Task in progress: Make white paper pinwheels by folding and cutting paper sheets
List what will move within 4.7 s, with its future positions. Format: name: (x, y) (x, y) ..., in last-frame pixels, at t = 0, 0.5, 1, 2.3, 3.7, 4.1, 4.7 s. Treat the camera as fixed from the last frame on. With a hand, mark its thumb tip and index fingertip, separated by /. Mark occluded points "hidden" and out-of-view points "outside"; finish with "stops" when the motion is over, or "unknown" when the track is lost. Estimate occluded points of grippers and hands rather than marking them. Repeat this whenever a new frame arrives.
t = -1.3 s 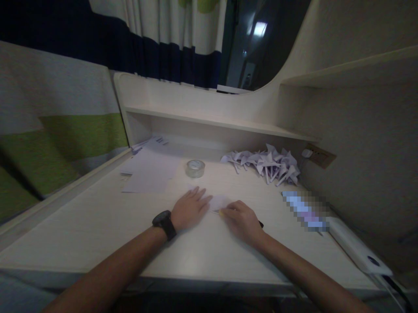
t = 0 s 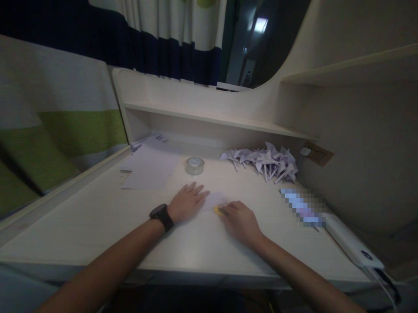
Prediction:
yellow utility knife: (226, 215) (225, 214) (224, 215) (237, 224) (264, 205) (265, 203) (275, 211)
white paper strip: (212, 201) (209, 200) (209, 200) (209, 200) hidden (170, 199) (219, 183)
white paper square: (208, 201) (206, 201) (206, 201) (206, 201) hidden (160, 206) (160, 206)
right hand: (223, 214)/(221, 212) (224, 215)/(218, 210) (223, 217)/(217, 212) (237, 221)/(228, 219) (263, 205)/(257, 201) (254, 196)/(249, 193) (221, 185)/(220, 190)

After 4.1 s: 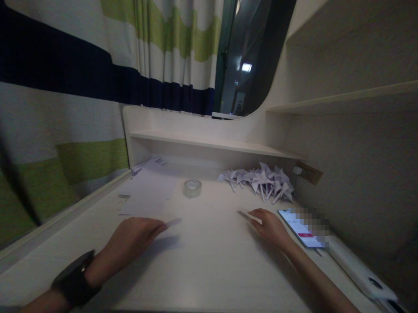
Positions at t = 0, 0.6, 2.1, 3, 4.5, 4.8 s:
yellow utility knife: (261, 226) (271, 233) stops
white paper strip: (167, 224) (215, 206) (217, 203) (215, 200) (217, 207) (213, 226)
left hand: (165, 226)/(160, 236) (212, 195)/(214, 200) (212, 209)/(212, 207) (213, 206)/(212, 208) (217, 209)/(216, 205) (212, 210)/(211, 208)
right hand: (251, 218)/(246, 215) (217, 208)/(217, 213) (223, 206)/(221, 206) (223, 206)/(224, 206) (220, 208)/(220, 214) (216, 219)/(218, 226)

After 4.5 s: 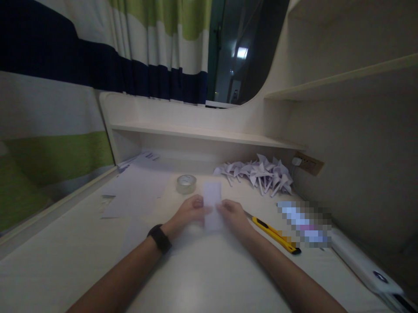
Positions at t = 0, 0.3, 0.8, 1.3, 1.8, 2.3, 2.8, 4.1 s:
white paper strip: (212, 206) (209, 228) (207, 214) (208, 217) stops
left hand: (212, 208)/(212, 202) (207, 209)/(207, 206) (203, 204)/(203, 198) (206, 211)/(206, 212) (205, 211)/(208, 210) (206, 211)/(210, 209) (209, 207)/(209, 215) (205, 210)/(204, 213)
right hand: (216, 206)/(216, 212) (212, 219)/(214, 225) (218, 210)/(219, 211) (218, 212)/(216, 207) stops

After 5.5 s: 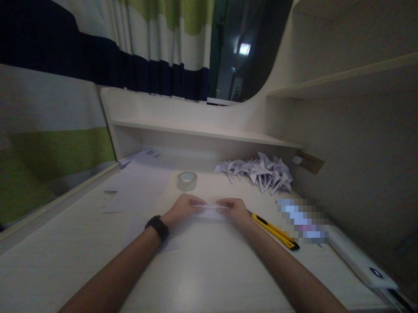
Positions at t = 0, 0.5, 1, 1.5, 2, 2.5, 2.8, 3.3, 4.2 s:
right hand: (216, 210)/(216, 203) (215, 209)/(215, 209) (216, 207)/(215, 208) (218, 209)/(216, 208) (222, 203)/(217, 203) (221, 205)/(218, 203) (220, 208)/(219, 204) (219, 208)/(218, 205) (217, 205)/(217, 205)

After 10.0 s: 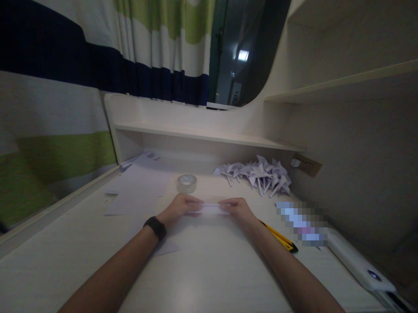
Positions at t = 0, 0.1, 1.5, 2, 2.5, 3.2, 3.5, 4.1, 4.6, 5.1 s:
left hand: (205, 207)/(205, 206) (205, 206)/(205, 205) (204, 207)/(205, 206) (206, 207)/(206, 208) (207, 210)/(207, 211) (206, 214)/(208, 211) (207, 213)/(207, 212) (206, 213)/(208, 211) (203, 215)/(207, 217) (196, 196)/(196, 199)
right hand: (220, 207)/(218, 204) (220, 208)/(219, 203) (217, 209)/(216, 206) (219, 210)/(218, 205) (218, 209)/(216, 208) (215, 209)/(214, 209) (215, 211)/(215, 209) (216, 212)/(212, 210) (216, 213)/(211, 212) (232, 202)/(229, 201)

